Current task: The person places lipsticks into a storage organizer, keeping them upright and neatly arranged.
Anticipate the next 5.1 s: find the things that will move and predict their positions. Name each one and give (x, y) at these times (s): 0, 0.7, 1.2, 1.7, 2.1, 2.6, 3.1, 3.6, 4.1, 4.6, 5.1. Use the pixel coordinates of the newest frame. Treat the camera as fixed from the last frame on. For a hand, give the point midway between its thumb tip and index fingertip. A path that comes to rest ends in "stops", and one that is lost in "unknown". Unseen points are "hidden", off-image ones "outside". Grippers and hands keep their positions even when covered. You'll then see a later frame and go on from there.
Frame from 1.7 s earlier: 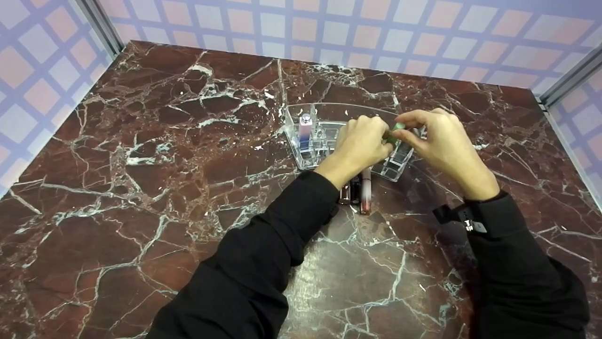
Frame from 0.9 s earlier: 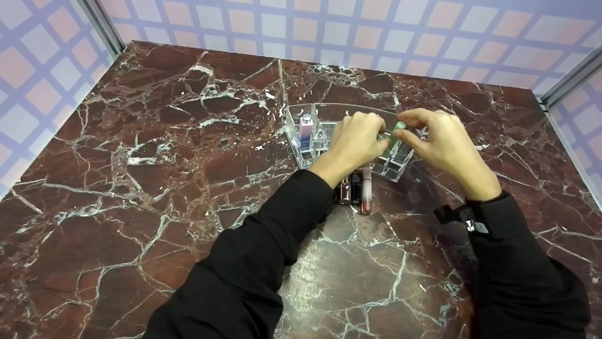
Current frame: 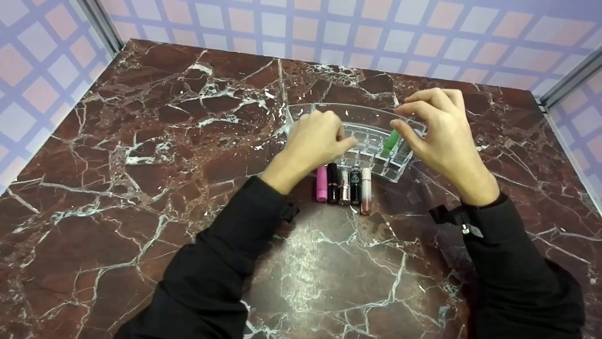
bright pink lipstick: (322, 184) (322, 184) (321, 187) (319, 191) (316, 194) (313, 193) (315, 187) (316, 171) (325, 153) (329, 132) (328, 116)
left hand: (342, 143) (320, 167) (315, 171) (312, 178) (312, 189) (311, 187) (312, 173) (318, 162) (321, 140) (326, 124) (331, 108)
right hand: (391, 115) (349, 137) (321, 182) (319, 189) (317, 200) (317, 203) (319, 200) (317, 185) (321, 162) (324, 145) (315, 128)

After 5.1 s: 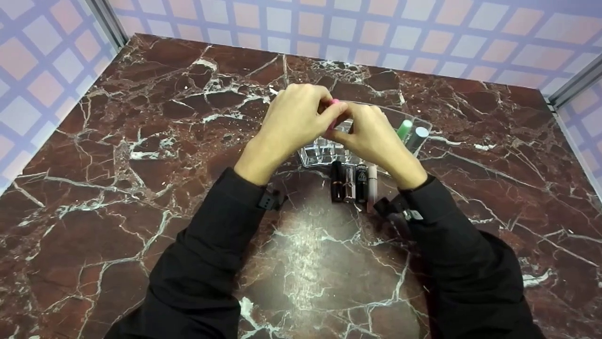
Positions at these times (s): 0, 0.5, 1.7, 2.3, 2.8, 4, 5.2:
bright pink lipstick: (334, 113) (334, 112) (334, 116) (333, 119) (331, 123) (327, 117) (323, 125)
left hand: (337, 105) (336, 104) (330, 111) (327, 113) (324, 115) (327, 110) (363, 163)
right hand: (320, 125) (319, 123) (321, 127) (322, 132) (323, 130) (336, 133) (375, 169)

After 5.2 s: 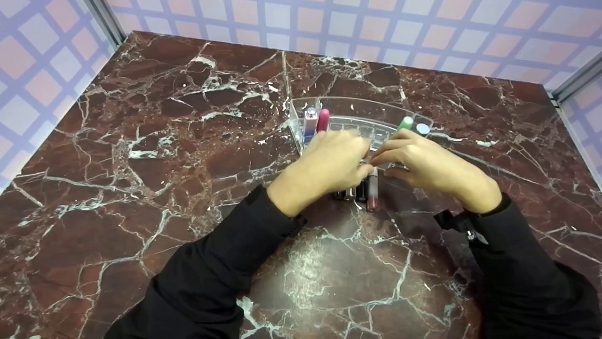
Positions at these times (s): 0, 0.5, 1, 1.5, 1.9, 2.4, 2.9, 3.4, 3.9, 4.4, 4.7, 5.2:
frosted lip gloss with pale cap: (373, 187) (373, 196) (378, 196) hidden hidden hidden hidden hidden (381, 173) (384, 158) (385, 155) (386, 146)
left hand: (363, 161) (367, 180) (367, 188) (370, 194) (372, 195) (369, 194) (369, 196) (370, 194) (363, 184) (357, 170) (362, 163) (363, 157)
right hand: (375, 166) (376, 168) (377, 168) (373, 174) (376, 174) (377, 175) (376, 175) (378, 171) (381, 167) (390, 154) (390, 152) (398, 136)

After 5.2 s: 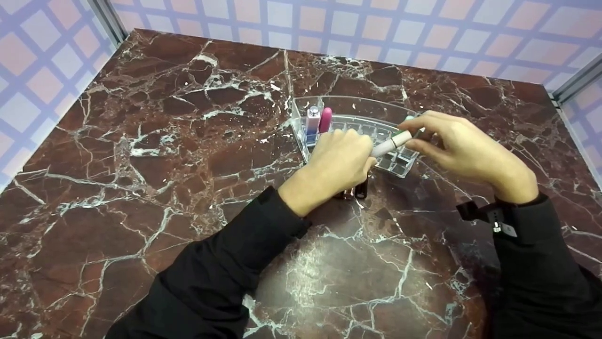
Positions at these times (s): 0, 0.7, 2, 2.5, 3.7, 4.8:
frosted lip gloss with pale cap: (388, 145) (392, 137) (394, 124) (393, 121) (391, 124) (390, 125)
left hand: (365, 156) (372, 148) (381, 136) stops
right hand: (401, 135) (404, 130) (395, 112) (395, 110) (392, 114) (390, 115)

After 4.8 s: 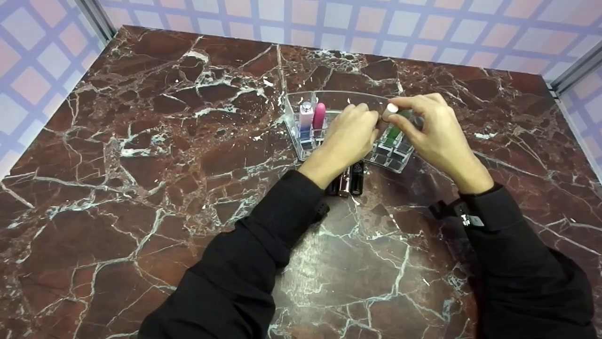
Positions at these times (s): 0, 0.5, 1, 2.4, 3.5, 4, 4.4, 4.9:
left hand: (374, 127) (375, 126) (374, 127) (353, 126) (327, 156) (328, 156) (325, 159) (323, 163)
right hand: (385, 109) (386, 106) (388, 105) (402, 91) (347, 159) (334, 184) (337, 187) (337, 188)

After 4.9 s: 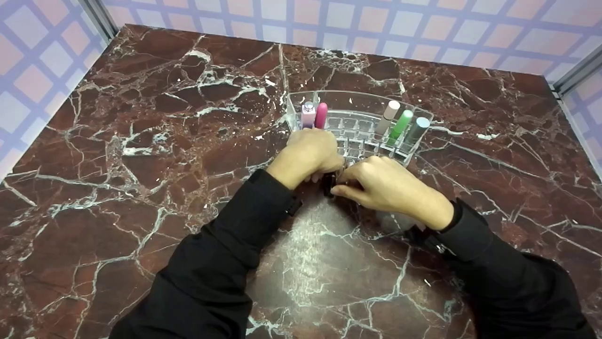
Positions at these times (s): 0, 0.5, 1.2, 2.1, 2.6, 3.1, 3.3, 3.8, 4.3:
black lipstick with gold band: (328, 182) (328, 182) (331, 175) (340, 152) (352, 126) (350, 108) (348, 99) (347, 94) (345, 100)
left hand: (324, 163) (326, 164) (333, 158) (336, 133) (345, 112) (345, 102) (347, 91) (350, 77) (349, 84)
right hand: (339, 188) (336, 189) (339, 187) (339, 169) (347, 142) (346, 124) (343, 114) (338, 105) (335, 107)

